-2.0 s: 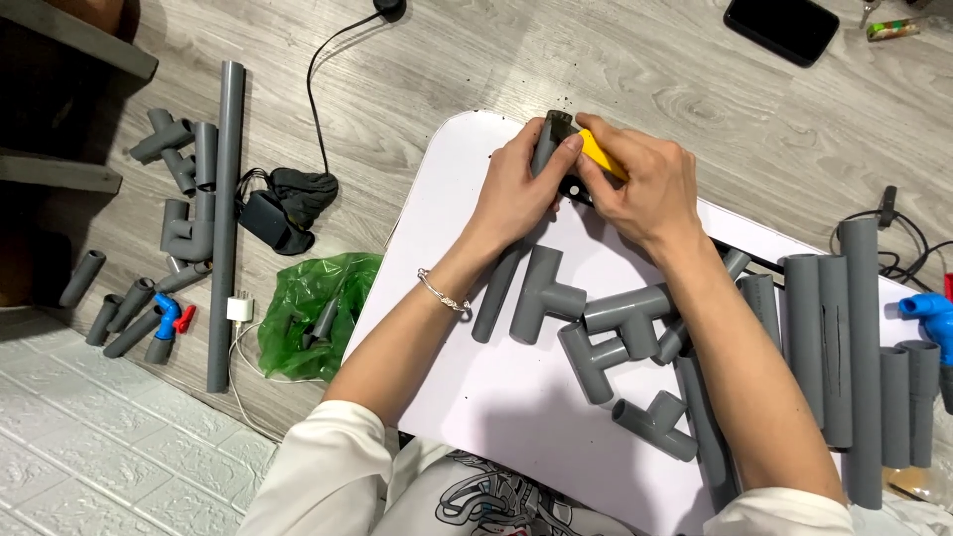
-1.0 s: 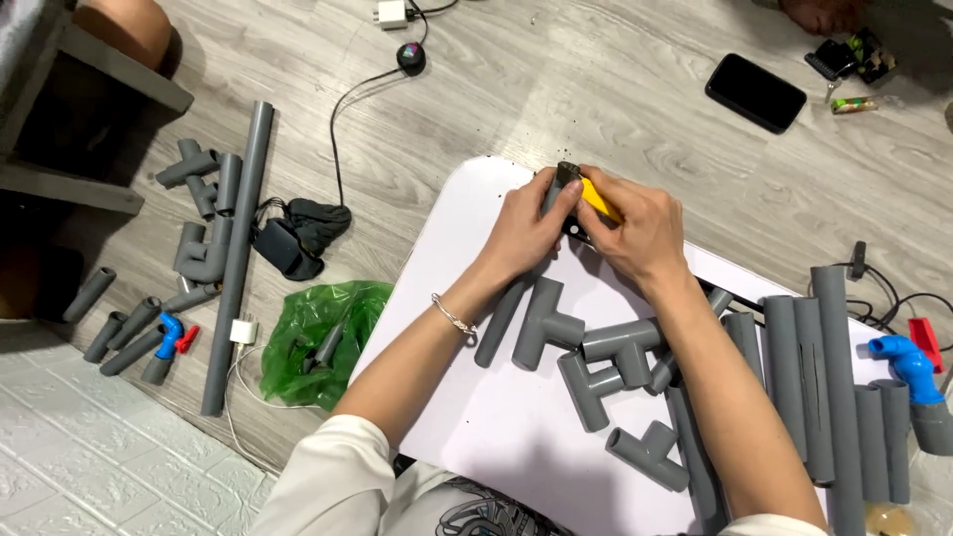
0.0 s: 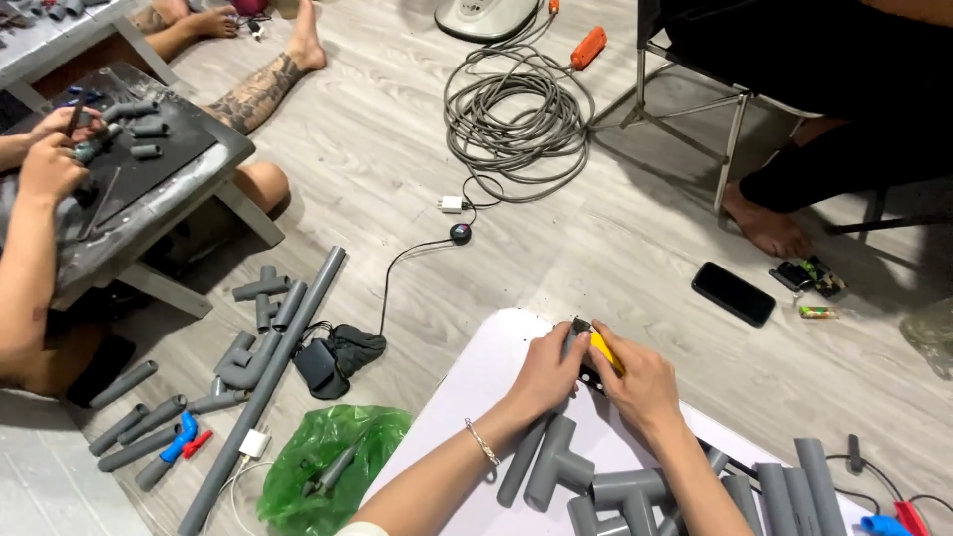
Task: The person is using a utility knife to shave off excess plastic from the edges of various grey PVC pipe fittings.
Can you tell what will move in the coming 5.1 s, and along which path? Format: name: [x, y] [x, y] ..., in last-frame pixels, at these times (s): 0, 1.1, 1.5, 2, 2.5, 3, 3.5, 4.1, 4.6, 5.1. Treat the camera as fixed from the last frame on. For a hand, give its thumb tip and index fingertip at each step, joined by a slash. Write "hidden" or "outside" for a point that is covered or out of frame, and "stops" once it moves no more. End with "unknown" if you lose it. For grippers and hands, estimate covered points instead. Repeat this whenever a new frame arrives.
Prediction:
thin grey PVC pipe: [533, 435] [542, 427] [542, 427] [540, 428] [544, 431] [542, 432] [541, 432] [542, 430] [539, 420] [546, 410]
yellow utility knife: [603, 348] [620, 343] [616, 344] [621, 344] [619, 348] [619, 349] [622, 345] [625, 345] [622, 346] [636, 340]
left hand: [582, 335]/[585, 349] [600, 330]/[599, 332] [596, 335]/[599, 329] [601, 332]/[598, 321] [601, 338]/[595, 319] [600, 337]/[595, 318] [600, 333]/[591, 319] [602, 334]/[596, 323] [600, 336]/[601, 340] [605, 333]/[599, 335]
right hand: [595, 350]/[594, 325] [607, 344]/[610, 318] [603, 348]/[607, 321] [609, 348]/[612, 322] [610, 351]/[608, 325] [610, 352]/[609, 325] [611, 349]/[614, 324] [613, 349]/[616, 325] [611, 349]/[614, 324] [623, 336]/[628, 316]

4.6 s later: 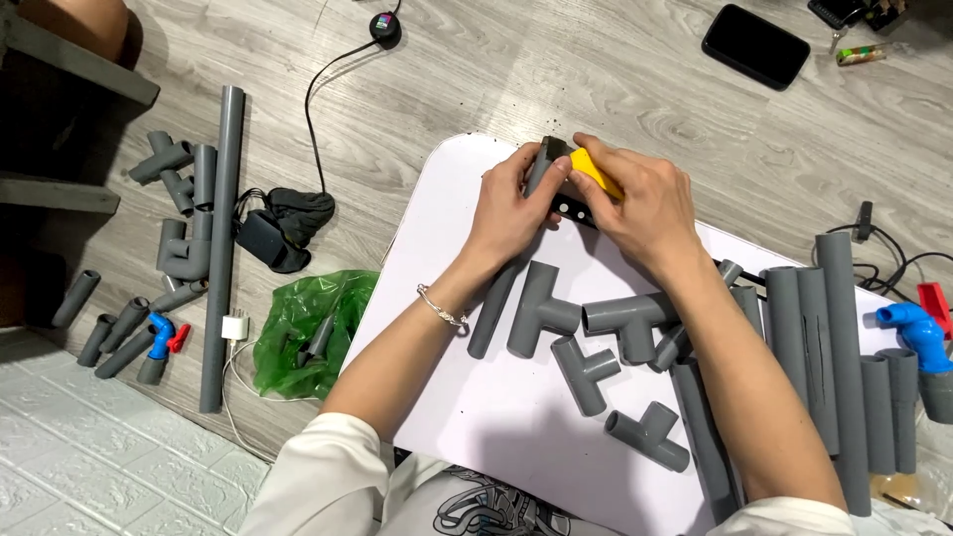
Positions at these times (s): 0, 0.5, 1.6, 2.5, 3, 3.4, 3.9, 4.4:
yellow utility knife: [593, 170] [610, 158] [596, 170] [598, 163] [604, 161] [594, 173] stops
left hand: [563, 163]/[565, 168] [569, 158]/[562, 162] [567, 158]/[565, 166] [570, 157]/[560, 137] [561, 163]/[566, 150] [569, 165]/[563, 149] [565, 164]/[567, 165] [567, 166]/[567, 169]
right hand: [579, 177]/[580, 143] [592, 157]/[597, 128] [577, 173]/[582, 144] [581, 166]/[582, 136] [586, 161]/[593, 127] [572, 180]/[576, 145] stops

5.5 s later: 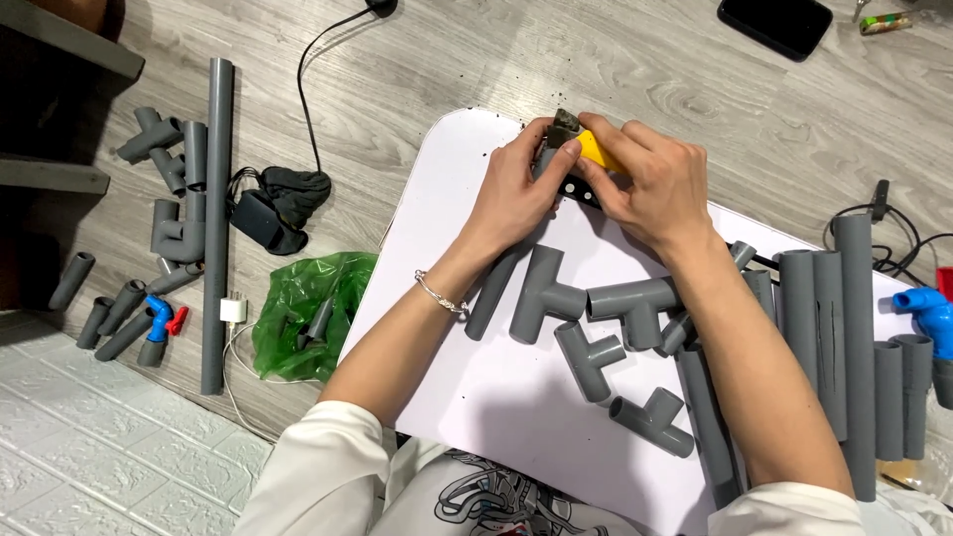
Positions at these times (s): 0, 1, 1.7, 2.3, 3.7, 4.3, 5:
left hand: [572, 145]/[574, 140] [572, 148]/[569, 101] stops
right hand: [577, 157]/[581, 122] [583, 145]/[595, 105] [588, 144]/[598, 107] [591, 134]/[605, 98] [581, 149]/[594, 111] [584, 145]/[594, 106] [588, 137]/[600, 98]

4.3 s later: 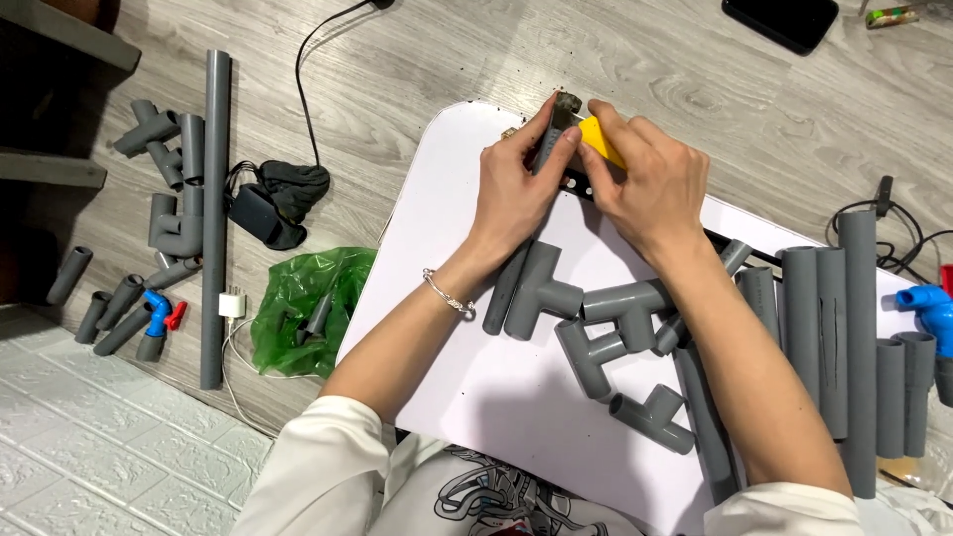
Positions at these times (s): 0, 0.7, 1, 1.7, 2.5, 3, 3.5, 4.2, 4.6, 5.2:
yellow utility knife: [597, 138] [600, 135] [597, 139] [598, 137] [601, 135] [604, 131] [606, 133] [621, 126] [597, 142] [596, 138]
left hand: [575, 140]/[559, 98] [574, 139]/[563, 97] [568, 142]/[558, 93] [568, 147]/[559, 92] [568, 149]/[560, 92] [566, 150]/[560, 94] [563, 151]/[558, 98] [562, 152]/[559, 101] [550, 140]/[556, 110] [564, 142]/[555, 112]
right hand: [584, 141]/[595, 101] [588, 132]/[601, 93] [581, 140]/[594, 101] [581, 139]/[598, 98] [586, 140]/[600, 99] [590, 131]/[604, 90] [593, 134]/[603, 95] [606, 121]/[620, 88] [577, 150]/[588, 114] [578, 145]/[588, 106]

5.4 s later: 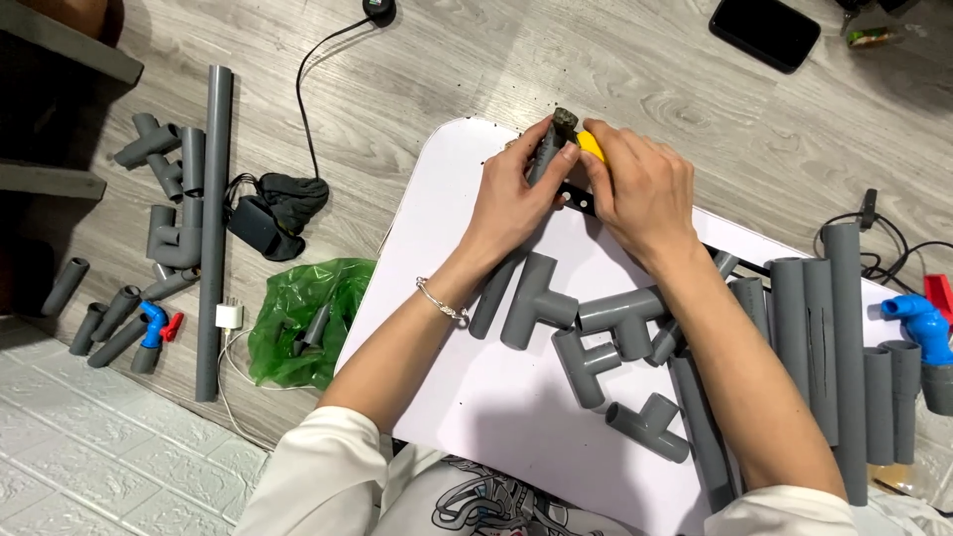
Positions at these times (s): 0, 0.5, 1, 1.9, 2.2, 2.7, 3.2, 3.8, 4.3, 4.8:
right hand: [580, 150]/[584, 121] [599, 136]/[581, 139] [597, 140]/[578, 139] [594, 140]/[576, 143] [590, 142]/[576, 137] [588, 141]/[577, 138] [592, 141]/[577, 143] [588, 143]/[579, 134] stops

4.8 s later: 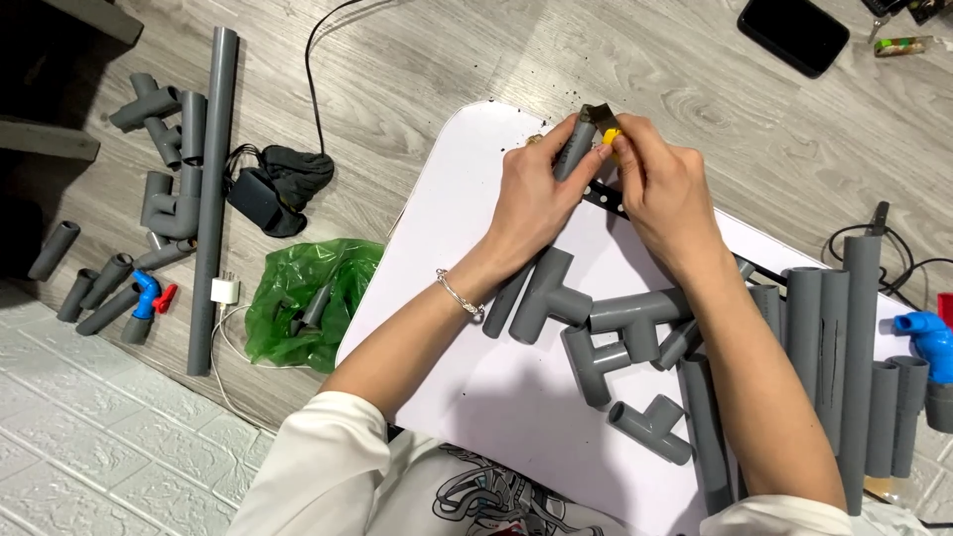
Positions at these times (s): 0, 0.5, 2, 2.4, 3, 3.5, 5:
left hand: [606, 148]/[583, 118] [618, 152]/[589, 124] [626, 160]/[593, 127] [624, 162]/[594, 128] [620, 157]/[595, 132] [616, 155]/[599, 136] [609, 144]/[595, 126]
right hand: [616, 133]/[608, 125] [621, 142]/[609, 137] [622, 137]/[610, 136] [639, 131]/[616, 135] [625, 136]/[618, 126] stops

